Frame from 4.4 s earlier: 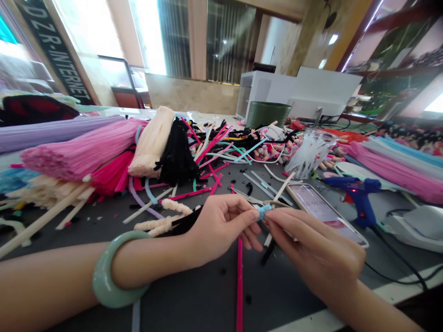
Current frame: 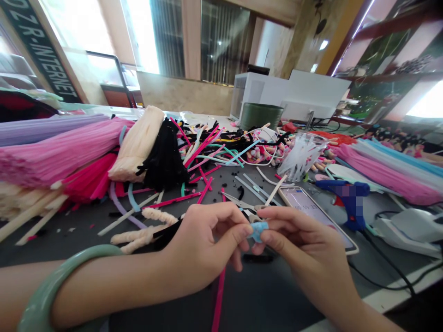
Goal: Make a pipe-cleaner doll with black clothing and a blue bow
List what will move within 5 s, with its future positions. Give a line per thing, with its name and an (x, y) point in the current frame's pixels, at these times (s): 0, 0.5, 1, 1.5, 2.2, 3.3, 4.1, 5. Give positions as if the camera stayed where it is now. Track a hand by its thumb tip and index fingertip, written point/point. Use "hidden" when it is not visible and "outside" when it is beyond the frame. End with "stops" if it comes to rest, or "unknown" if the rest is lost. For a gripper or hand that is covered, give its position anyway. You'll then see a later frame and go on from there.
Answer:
small light-blue pipe-cleaner bow: (258, 231) (258, 233) (257, 234) (256, 232) (252, 232) (247, 237) (249, 229) (251, 218)
left hand: (252, 228)/(248, 239) (257, 228)/(249, 241) (257, 226)/(250, 240) (255, 224)/(248, 239) (249, 220)/(243, 234) (249, 227)/(243, 241) (260, 247)/(253, 225) (252, 236)/(248, 227)
right hand: (261, 232)/(258, 218) (257, 237)/(256, 225) (253, 235)/(255, 228) (253, 234)/(253, 230) (254, 229)/(252, 227) (250, 233)/(251, 236) (254, 224)/(252, 234) (270, 208)/(255, 219)

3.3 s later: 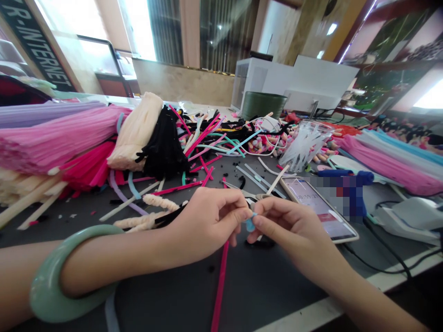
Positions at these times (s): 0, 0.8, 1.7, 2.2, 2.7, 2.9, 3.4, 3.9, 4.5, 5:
small light-blue pipe-cleaner bow: (250, 222) (252, 215) (254, 204) (250, 203) (247, 204) (247, 204) (248, 206) (250, 208) (250, 209) (249, 214)
left hand: (252, 213)/(245, 226) (263, 231)/(256, 211) (255, 221)/(250, 213) (252, 208)/(247, 201) (251, 204)/(240, 205) (251, 203)/(241, 205) (251, 204)/(241, 206) (253, 207)/(241, 207) (252, 207)/(241, 208) (254, 213)/(244, 211)
right hand: (253, 218)/(254, 222) (257, 209)/(254, 220) (273, 194)/(257, 205) (254, 211)/(256, 213) (271, 203)/(273, 212) (278, 200)/(277, 211) (265, 208)/(266, 214) (267, 210)/(266, 221) (262, 210)/(256, 212) (257, 216)/(253, 219)

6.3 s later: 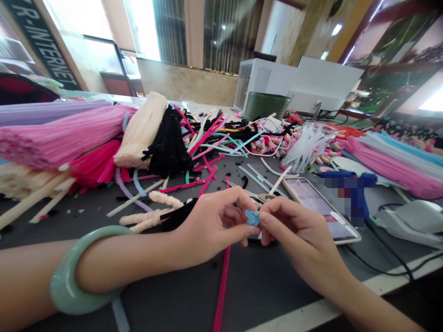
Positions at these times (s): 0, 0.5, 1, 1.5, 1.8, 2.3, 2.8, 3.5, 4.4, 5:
small light-blue pipe-cleaner bow: (253, 218) (255, 225) (256, 227) (259, 225) (258, 223) (257, 220) (255, 217) (255, 220) (256, 222) (255, 218)
left hand: (262, 231)/(254, 218) (260, 238)/(257, 228) (263, 242)/(255, 231) (266, 242)/(254, 227) (261, 239)/(254, 226) (263, 238)/(249, 221) stops
right hand: (260, 213)/(259, 227) (261, 224)/(260, 224) (262, 219)/(259, 231) (269, 213)/(260, 222) (272, 215)/(267, 213) (273, 213)/(272, 217) (272, 211)/(269, 218) (268, 217)/(267, 218) (274, 214)/(273, 223) (272, 215)/(269, 216)

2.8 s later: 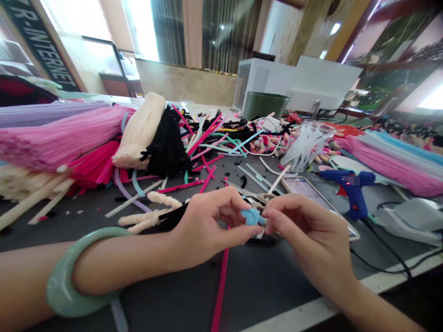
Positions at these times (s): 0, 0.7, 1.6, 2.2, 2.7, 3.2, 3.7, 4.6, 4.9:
small light-blue pipe-cleaner bow: (253, 217) (253, 219) (254, 221) (253, 218) (245, 201) (245, 199) (246, 201) stops
left hand: (260, 235)/(246, 221) (261, 237)/(246, 221) (262, 238)/(247, 222) (262, 236)/(247, 222) (258, 213)/(239, 202) (256, 207)/(238, 199) (257, 211)/(239, 200) (257, 213)/(238, 201) (258, 215)/(238, 202)
right hand: (269, 210)/(267, 218) (265, 216)/(264, 217) (272, 213)/(270, 222) (269, 214)/(267, 215) (268, 216)/(270, 226) (266, 220)/(265, 225) (269, 229)/(269, 236) (265, 213)/(272, 232) (263, 216)/(266, 221)

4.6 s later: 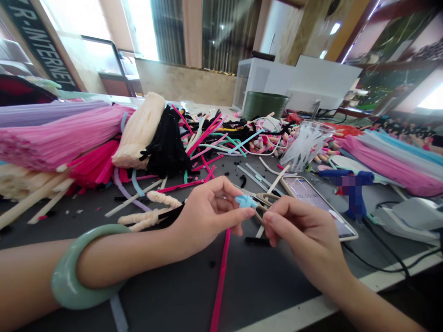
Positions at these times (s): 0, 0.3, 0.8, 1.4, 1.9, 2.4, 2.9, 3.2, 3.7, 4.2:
small light-blue pipe-cleaner bow: (246, 202) (246, 203) (246, 202) (247, 203) (240, 195) (226, 177) (223, 174) (222, 174) (232, 181) (235, 183)
beige-handled scissors: (260, 205) (260, 205) (260, 205) (267, 211) (266, 197) (282, 202) (277, 232) (276, 232) (278, 233) (280, 234)
left hand: (256, 212)/(237, 200) (257, 214)/(237, 202) (257, 213)/(239, 201) (257, 215)/(235, 202) (253, 204)/(229, 196) (238, 179)/(220, 178) (232, 179)/(216, 177) (231, 179)/(215, 175) (239, 189)/(223, 184) (233, 183)/(233, 199)
right hand: (264, 212)/(271, 231) (261, 215)/(265, 221) (266, 216)/(267, 225) (269, 218)/(272, 213) (272, 210)/(274, 207) (269, 217)/(266, 213) (261, 255)/(268, 238) (259, 258)/(271, 244) (260, 248)/(278, 246) (264, 236)/(278, 247)

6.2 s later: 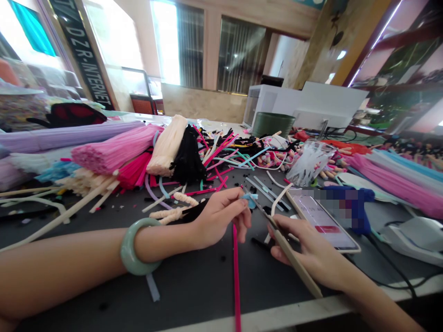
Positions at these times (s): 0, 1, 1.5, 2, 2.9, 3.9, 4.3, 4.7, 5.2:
small light-blue pipe-cleaner bow: (250, 199) (253, 205) (252, 207) (266, 239) (265, 233) (267, 231) (268, 237) (268, 236) (266, 218)
beige-handled scissors: (282, 241) (279, 238) (292, 217) (305, 214) (298, 214) (299, 214) (295, 216) (298, 215) (303, 215)
left hand: (251, 202)/(245, 217) (252, 208)/(248, 223) (254, 207)/(246, 222) (273, 245)/(255, 251) (273, 249)/(267, 231) (273, 245)/(274, 228) (270, 242)/(267, 240) (272, 241)/(269, 237) (270, 221)/(265, 225)
right hand: (266, 249)/(269, 239) (264, 247)/(270, 241) (276, 223)/(286, 230) (271, 237)/(287, 233) (269, 236)/(278, 223) (271, 233)/(280, 223) (270, 236)/(278, 226) (270, 234)/(280, 226) (271, 226)/(282, 222)

